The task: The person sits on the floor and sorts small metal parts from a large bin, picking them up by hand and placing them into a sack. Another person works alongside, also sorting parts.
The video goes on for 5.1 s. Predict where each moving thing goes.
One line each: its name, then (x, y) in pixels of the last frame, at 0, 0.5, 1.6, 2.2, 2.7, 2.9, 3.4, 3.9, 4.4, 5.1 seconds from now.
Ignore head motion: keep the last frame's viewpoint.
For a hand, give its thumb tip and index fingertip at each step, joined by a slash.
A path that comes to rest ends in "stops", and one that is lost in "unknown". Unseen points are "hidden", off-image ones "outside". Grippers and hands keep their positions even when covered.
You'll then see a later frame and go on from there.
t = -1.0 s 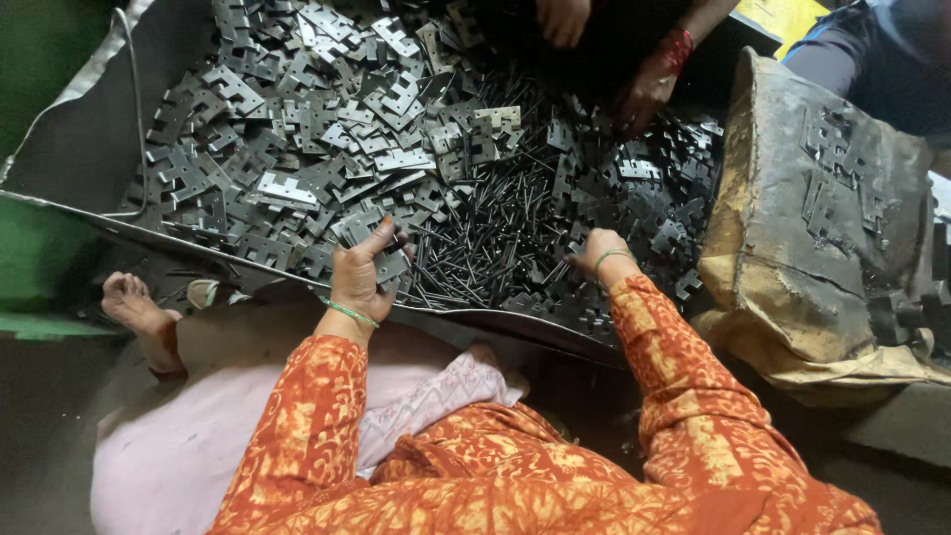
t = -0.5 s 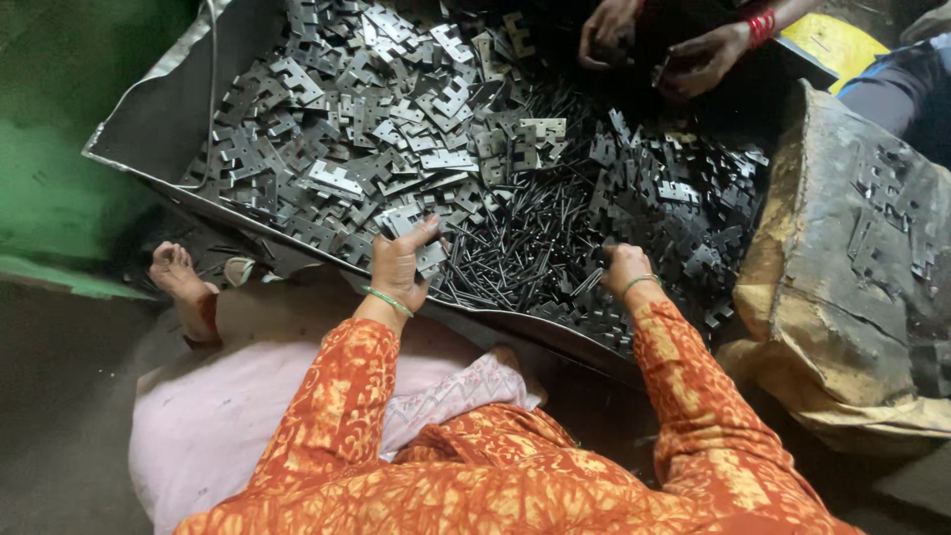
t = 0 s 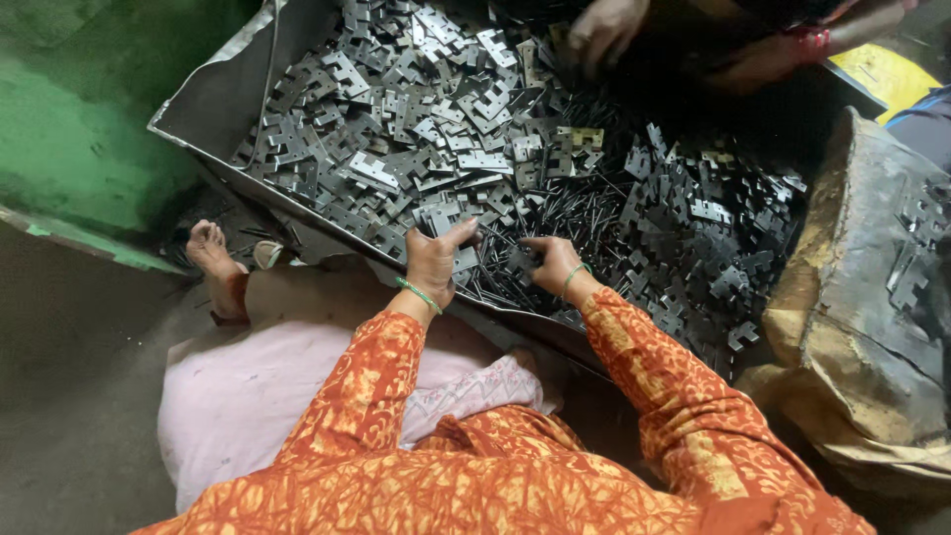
stack of metal hinge plates: (452, 244) (439, 240) (438, 237) (437, 236) (429, 237) (436, 234) (441, 246) (450, 240) (458, 251) (421, 247)
dark notched hinge leaf: (525, 260) (492, 233) (468, 216) (473, 227) (515, 227) hidden hidden hidden hidden hidden
notched metal hinge leaf: hidden hidden hidden hidden hidden hidden hidden (642, 258) (638, 187) hidden
left hand: (472, 220)/(466, 212) (436, 199)/(441, 208) (447, 206)/(440, 202) (447, 211)/(441, 207) (428, 205)/(432, 200) (433, 206)/(450, 213) (453, 228)/(453, 219) (461, 232)/(455, 217) (467, 239)/(464, 224) (436, 240)/(433, 225)
right hand: (526, 267)/(520, 239) (506, 241)/(490, 216) (475, 236)/(457, 211) (488, 248)/(474, 217) (503, 230)/(500, 213) (468, 277)/(467, 243) (602, 275)/(623, 263) (624, 275)/(634, 251) (636, 172)/(639, 155) (490, 205)/(491, 205)

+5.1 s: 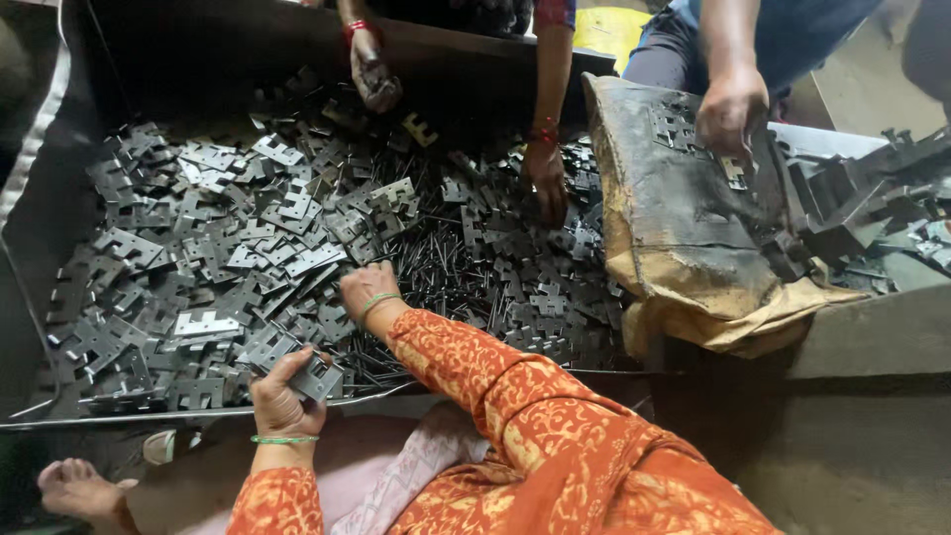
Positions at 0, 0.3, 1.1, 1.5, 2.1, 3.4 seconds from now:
stack of metal hinge plates: (297, 366) (298, 364) (300, 332) (323, 337) (308, 340) (322, 350)
left hand: (309, 352)/(299, 339) (310, 347)/(299, 335) (299, 317)/(309, 324) (307, 317)/(306, 319) (302, 331)/(301, 319) (322, 321)/(315, 316)
right hand: (348, 289)/(350, 287) (347, 291)/(350, 282) (327, 358)/(313, 326) (375, 305)/(369, 300) (381, 370)/(339, 347) (475, 246)/(468, 239)

